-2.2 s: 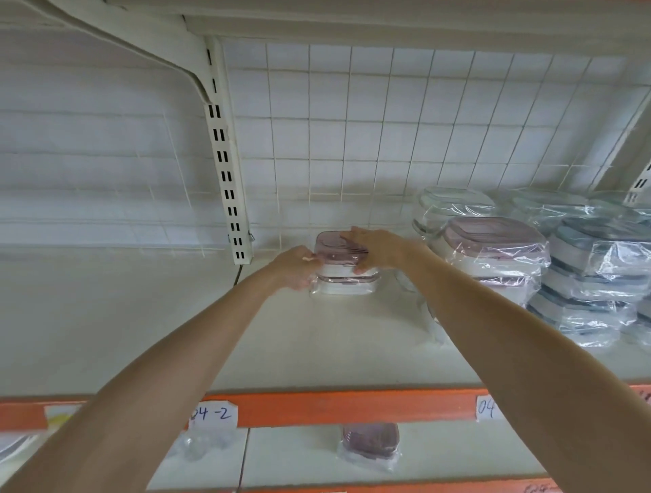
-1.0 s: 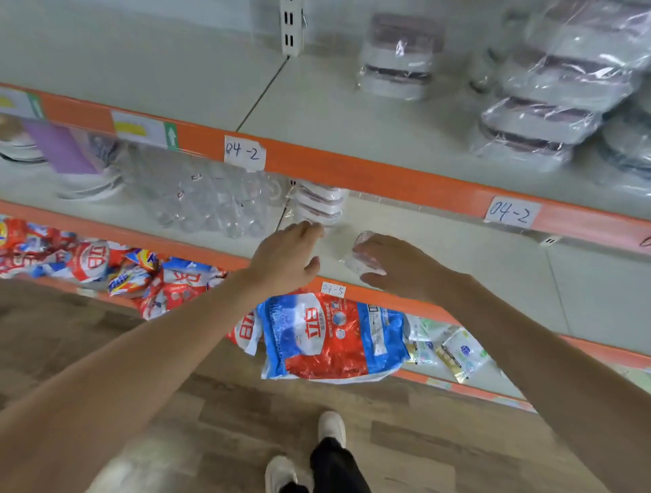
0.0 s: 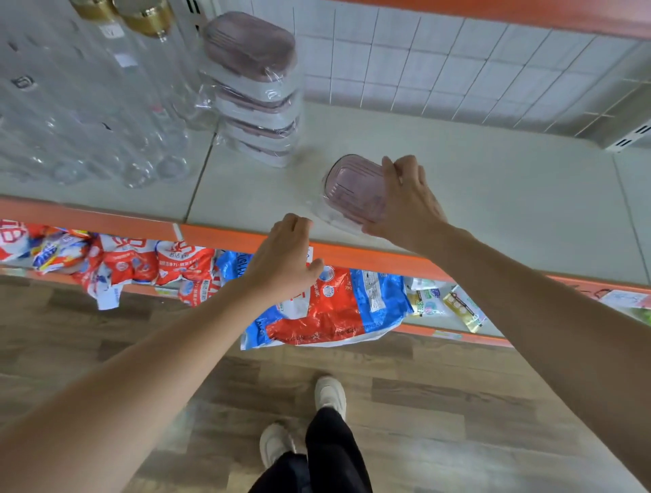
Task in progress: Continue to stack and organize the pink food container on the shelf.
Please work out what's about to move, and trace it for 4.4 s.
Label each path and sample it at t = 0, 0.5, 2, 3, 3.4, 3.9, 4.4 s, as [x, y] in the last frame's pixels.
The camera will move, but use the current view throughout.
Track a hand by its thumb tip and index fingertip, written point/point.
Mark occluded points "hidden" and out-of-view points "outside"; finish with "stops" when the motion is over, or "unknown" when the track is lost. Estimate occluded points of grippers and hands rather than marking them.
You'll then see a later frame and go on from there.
small pink-lidded food container: [357, 190] [447, 262] outside outside outside outside outside
small pink-lidded food container: [344, 218] [364, 200] hidden outside outside outside outside
left hand: [320, 254]/[309, 225] [345, 229]/[348, 171] outside outside outside outside outside
right hand: [361, 225]/[384, 156] [436, 293]/[471, 254] outside outside outside outside outside

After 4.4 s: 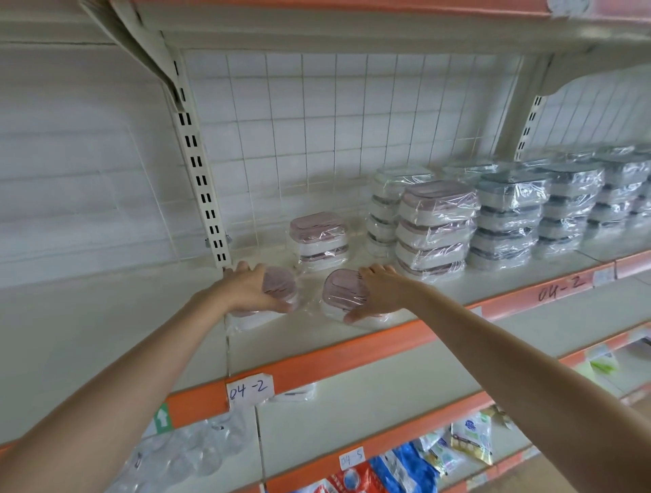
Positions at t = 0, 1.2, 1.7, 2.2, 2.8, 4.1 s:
small pink-lidded food container: [349, 294] [312, 214] [320, 220] [330, 226] stops
small pink-lidded food container: [264, 295] [267, 270] [255, 233] [329, 169] [338, 193] [342, 221]
left hand: [286, 310]/[266, 270] [277, 291]/[249, 255] [260, 252]/[235, 227] [327, 193]/[305, 158] [315, 224]/[301, 180] [281, 472]/[273, 461]
right hand: [341, 321]/[361, 271] [324, 230]/[301, 201] [329, 236]/[312, 205] [360, 181]/[348, 161] [348, 202]/[333, 185] [313, 462]/[291, 443]

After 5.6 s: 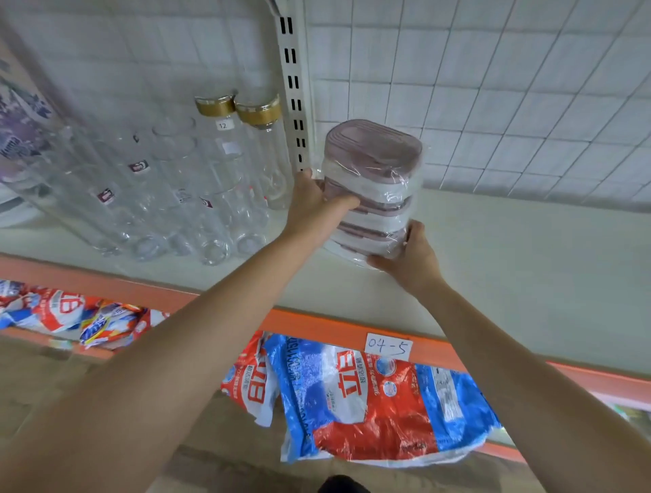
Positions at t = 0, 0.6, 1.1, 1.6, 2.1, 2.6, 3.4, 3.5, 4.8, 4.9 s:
small pink-lidded food container: [372, 159] [412, 199] [414, 233] [486, 299] [486, 315] [415, 291] outside outside outside outside
small pink-lidded food container: [370, 208] [406, 241] [370, 218] [425, 232] [402, 250] [196, 299] hidden hidden outside outside
small pink-lidded food container: [367, 232] [396, 269] hidden hidden hidden hidden [392, 246] stops
small pink-lidded food container: [363, 250] [392, 290] hidden hidden hidden hidden [386, 284] stops
left hand: [359, 201]/[331, 180] [372, 253]/[360, 198] [348, 281]/[350, 241] [420, 275]/[412, 181] [378, 290]/[388, 200] [178, 409]/[209, 232] unknown
right hand: [367, 256]/[396, 230] [432, 278]/[501, 191] [411, 281]/[453, 189] [472, 345]/[525, 287] [475, 369]/[528, 303] [413, 390]/[467, 258] outside outside outside unknown

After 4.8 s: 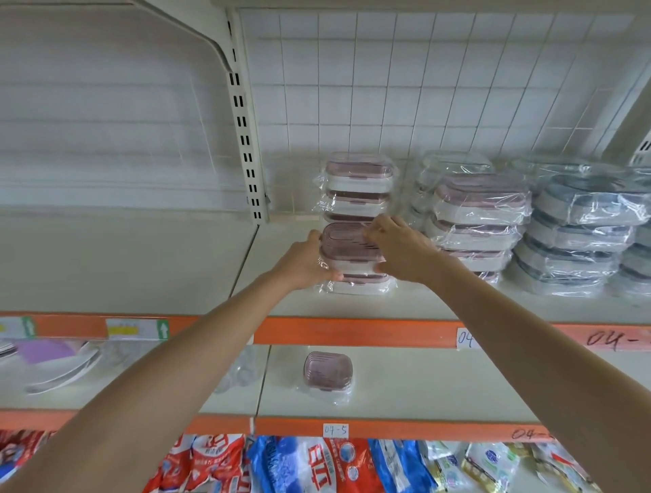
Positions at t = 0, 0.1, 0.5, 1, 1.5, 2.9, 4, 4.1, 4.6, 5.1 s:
small pink-lidded food container: [329, 371] [329, 371] [329, 371] [329, 371] [329, 371] [384, 441] [303, 385] [310, 370] [364, 266] [365, 210]
small pink-lidded food container: [327, 391] [327, 391] [327, 391] [327, 391] [327, 391] [334, 402] [238, 317] [257, 302] [278, 216] [266, 213]
left hand: [342, 276]/[324, 244] [338, 279]/[319, 247] [287, 316]/[282, 301] [291, 395]/[292, 377] [311, 405]/[311, 389] [329, 429]/[324, 382] [238, 356]/[229, 278] [255, 340]/[249, 261] [285, 248]/[265, 184] [280, 235]/[252, 188]
right hand: [372, 265]/[360, 229] [371, 261]/[357, 228] [311, 322]/[295, 298] [327, 424]/[314, 389] [334, 407]/[338, 368] [389, 467]/[398, 418] [303, 417]/[309, 346] [311, 404]/[315, 329] [367, 299]/[375, 234] [366, 235]/[365, 186]

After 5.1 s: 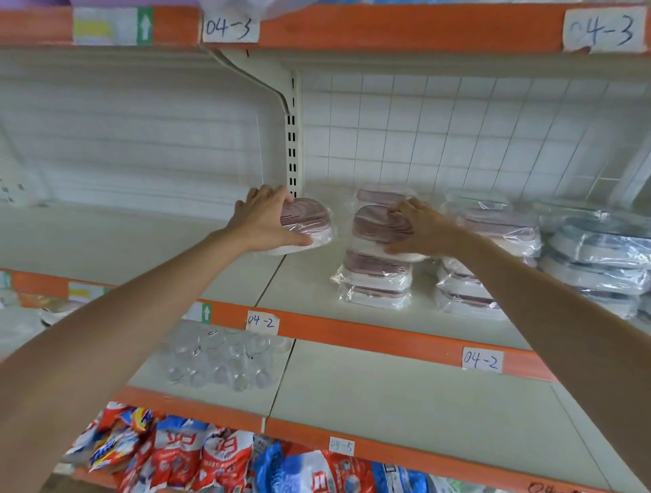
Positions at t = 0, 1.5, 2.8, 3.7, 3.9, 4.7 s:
small pink-lidded food container: [386, 231] [378, 255] [381, 255] [373, 255] stops
small pink-lidded food container: [302, 224] [382, 223] [384, 224] [378, 223] stops
left hand: [312, 242]/[293, 203] [371, 249]/[353, 217] [353, 286]/[339, 293] [465, 294]/[431, 270] [457, 295]/[442, 280] [481, 315]/[476, 303]
right hand: [384, 251]/[387, 210] [392, 254]/[417, 202] [395, 291]/[406, 290] [503, 310]/[515, 284] [501, 310]/[504, 306] [576, 325]/[561, 316]

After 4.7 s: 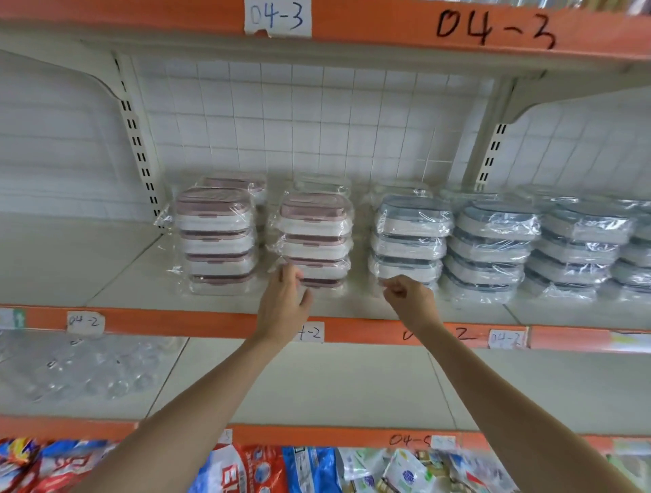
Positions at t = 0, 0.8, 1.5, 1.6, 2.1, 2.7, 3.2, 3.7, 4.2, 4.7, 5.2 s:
left hand: [304, 291]/[298, 280] [383, 286]/[367, 275] [458, 295]/[455, 285] [474, 291]/[456, 276] [466, 286]/[453, 284] [523, 304]/[527, 295] [556, 281]/[527, 268] [562, 294]/[546, 277] outside/[605, 270] [643, 298]/[622, 273] [617, 290]/[599, 270]
right hand: [389, 292]/[382, 285] [430, 288]/[436, 278] [518, 293]/[521, 285] [523, 294]/[537, 282] [512, 294]/[517, 276] [601, 298]/[597, 284] [591, 294]/[593, 273] [633, 299]/[624, 282] outside outside outside

